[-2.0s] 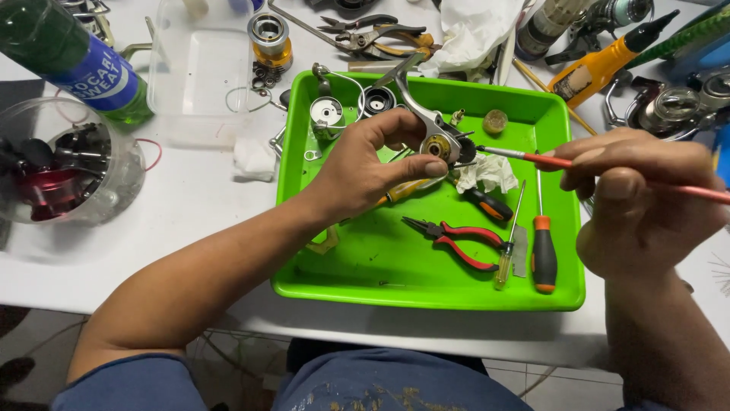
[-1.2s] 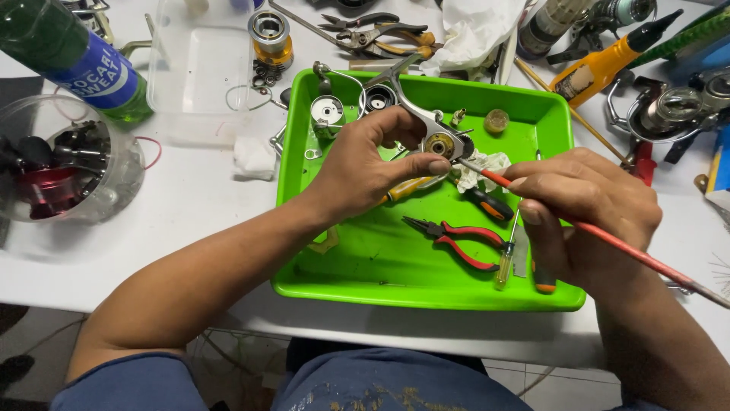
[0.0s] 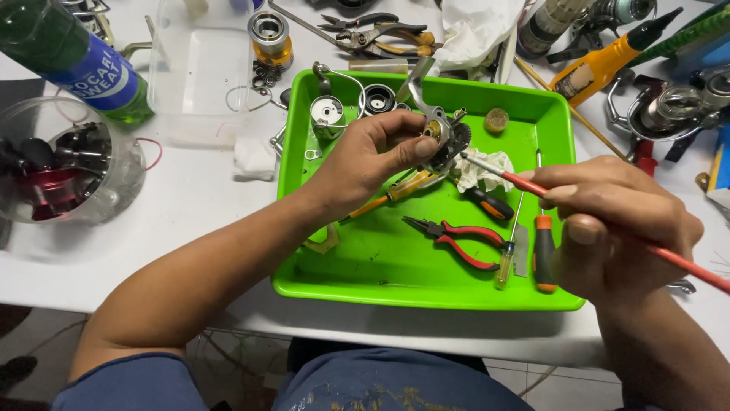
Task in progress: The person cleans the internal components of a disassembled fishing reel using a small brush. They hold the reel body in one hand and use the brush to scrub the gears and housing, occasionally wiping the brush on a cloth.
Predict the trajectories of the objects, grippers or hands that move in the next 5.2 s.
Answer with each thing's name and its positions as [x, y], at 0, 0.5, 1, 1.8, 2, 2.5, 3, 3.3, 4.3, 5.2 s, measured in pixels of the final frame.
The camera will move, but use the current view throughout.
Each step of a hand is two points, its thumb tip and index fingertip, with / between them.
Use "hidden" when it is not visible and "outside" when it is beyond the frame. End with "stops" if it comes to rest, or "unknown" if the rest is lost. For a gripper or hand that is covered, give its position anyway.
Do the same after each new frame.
silver fishing reel body: [440, 134] [444, 142] [445, 143] [437, 129] [448, 157] [453, 213] [483, 181] [500, 165] [432, 135] [431, 130]
small red-handled brush: [599, 221] [593, 274] [607, 258] [636, 190] [591, 128] [524, 163] [583, 141] [586, 134] [589, 88] [638, 114]
left hand: [432, 149]/[443, 136] [437, 162]/[445, 141] [431, 155]/[457, 141] [426, 135]/[444, 140] [441, 170]/[447, 160] [452, 242]/[453, 198] [452, 219]/[422, 143] [434, 168]/[446, 111] [418, 135]/[424, 123] [416, 133]/[421, 122]
right hand: [579, 219]/[556, 201] [545, 244]/[532, 219] [583, 252]/[567, 216] [619, 192]/[574, 149] [567, 142]/[549, 127] [481, 162]/[485, 156] [564, 107]/[539, 149] [579, 92]/[541, 134] [566, 81]/[547, 96] [624, 102]/[602, 104]

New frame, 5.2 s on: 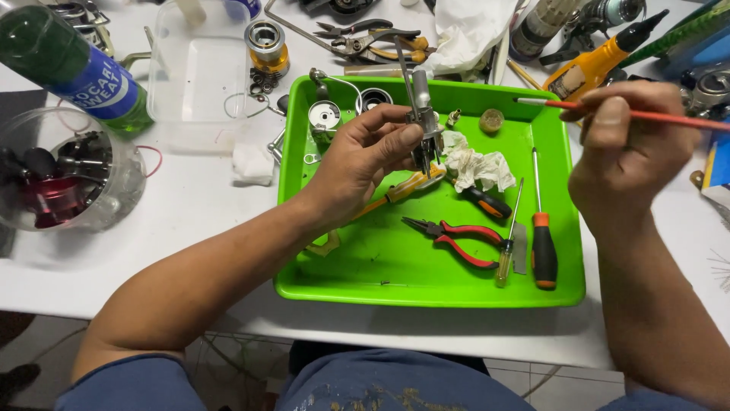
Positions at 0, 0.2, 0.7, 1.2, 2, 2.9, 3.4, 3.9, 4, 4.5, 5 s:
small red-handled brush: [627, 113] [610, 211] [541, 257] [509, 258] [480, 260] [491, 265] [496, 260] [495, 258] [495, 268] [499, 264] [495, 260]
right hand: [613, 102]/[593, 104] [590, 194]/[577, 179] [501, 235]/[491, 208] [481, 231]/[468, 213] [457, 232]/[451, 223] [467, 233]/[459, 222] stops

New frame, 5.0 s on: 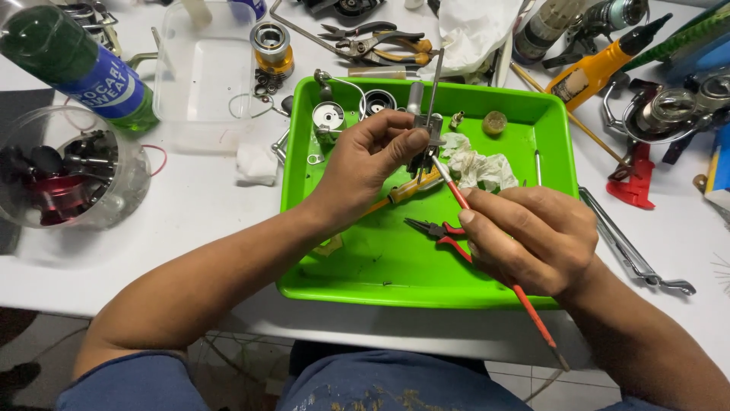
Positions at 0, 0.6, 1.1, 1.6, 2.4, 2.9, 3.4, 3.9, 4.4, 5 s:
small red-handled brush: [498, 260] [495, 270] [494, 273] [484, 272] [493, 273] [484, 272] [474, 267] [485, 258] [484, 263] [473, 271]
right hand: [471, 238]/[467, 219] [468, 235]/[463, 228] [466, 241]/[463, 230] [461, 239]/[457, 232] [467, 250]/[461, 230] [456, 241]/[455, 232] [455, 232]/[444, 227] [462, 237]/[452, 222] [460, 236]/[451, 221] [452, 235]/[444, 230]

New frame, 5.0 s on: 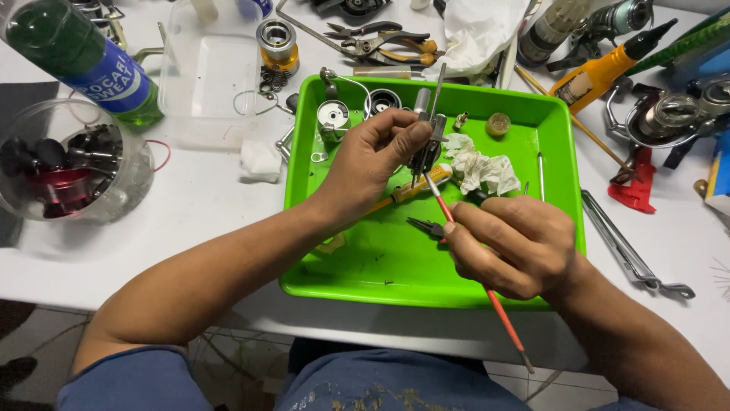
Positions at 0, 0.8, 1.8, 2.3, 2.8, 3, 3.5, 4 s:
silver fishing reel body: [431, 137] [430, 137] [429, 137] [430, 137] [429, 135] [434, 138] [453, 160] [461, 182]
small red-handled brush: [477, 269] [476, 267] [475, 266] [476, 265] [580, 225] [529, 153] [511, 165] [522, 154]
left hand: [426, 129]/[434, 128] [424, 129]/[433, 129] [423, 127]/[431, 128] [423, 126]/[431, 126] [419, 126]/[425, 130] [422, 132]/[431, 134] [439, 163]/[448, 155] [450, 197]/[473, 172]
right hand: [456, 234]/[449, 229] [453, 235]/[446, 226] [456, 234]/[447, 226] [455, 234]/[447, 227] [560, 217]/[545, 184] [501, 179]/[499, 150] [476, 173]/[476, 163] [485, 174]/[481, 160]

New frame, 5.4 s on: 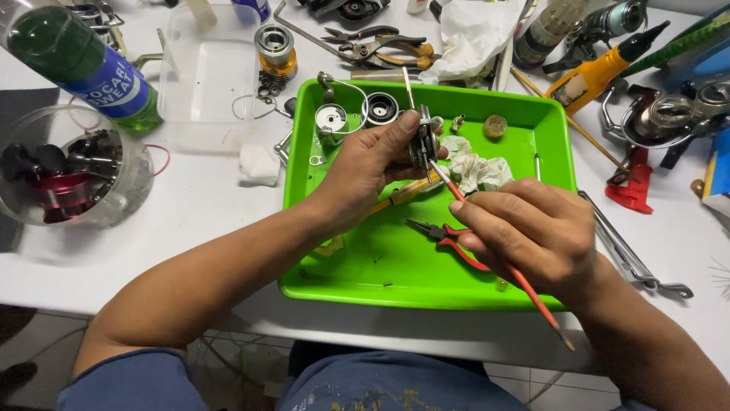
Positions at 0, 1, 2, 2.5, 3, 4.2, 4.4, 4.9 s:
small red-handled brush: [498, 251] [492, 255] [516, 250] [505, 258] [501, 257] [489, 255] [492, 256] [492, 261]
left hand: [413, 119]/[441, 133] [413, 120]/[441, 132] [429, 139]/[439, 156] [423, 135]/[440, 144] [420, 133]/[440, 138] [418, 128]/[440, 137] stops
right hand: [463, 237]/[458, 209] [457, 245]/[454, 214] [481, 231]/[468, 202] [467, 240]/[460, 211] [461, 242]/[458, 214] [453, 243]/[453, 211] [457, 245]/[454, 214] [459, 246]/[454, 216]

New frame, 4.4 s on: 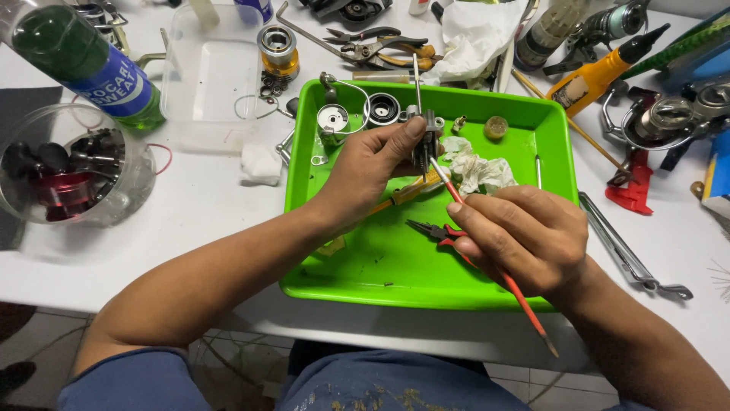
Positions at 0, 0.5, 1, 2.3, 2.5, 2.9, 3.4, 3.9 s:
small red-handled brush: [493, 255] [493, 260] [494, 260] [497, 262] [492, 268] [506, 271] [498, 255] [527, 260]
left hand: [419, 127]/[442, 137] [418, 126]/[441, 135] [425, 133]/[434, 156] [434, 142]/[443, 144] [433, 142]/[442, 142] [435, 144]/[443, 142] [436, 146]/[446, 148] [436, 146]/[446, 148]
right hand: [459, 243]/[455, 212] [460, 245]/[455, 215] [463, 247]/[456, 215] [462, 246]/[456, 217] [455, 247]/[453, 227] [466, 248]/[459, 224] [462, 237]/[458, 207] [490, 241]/[472, 210]

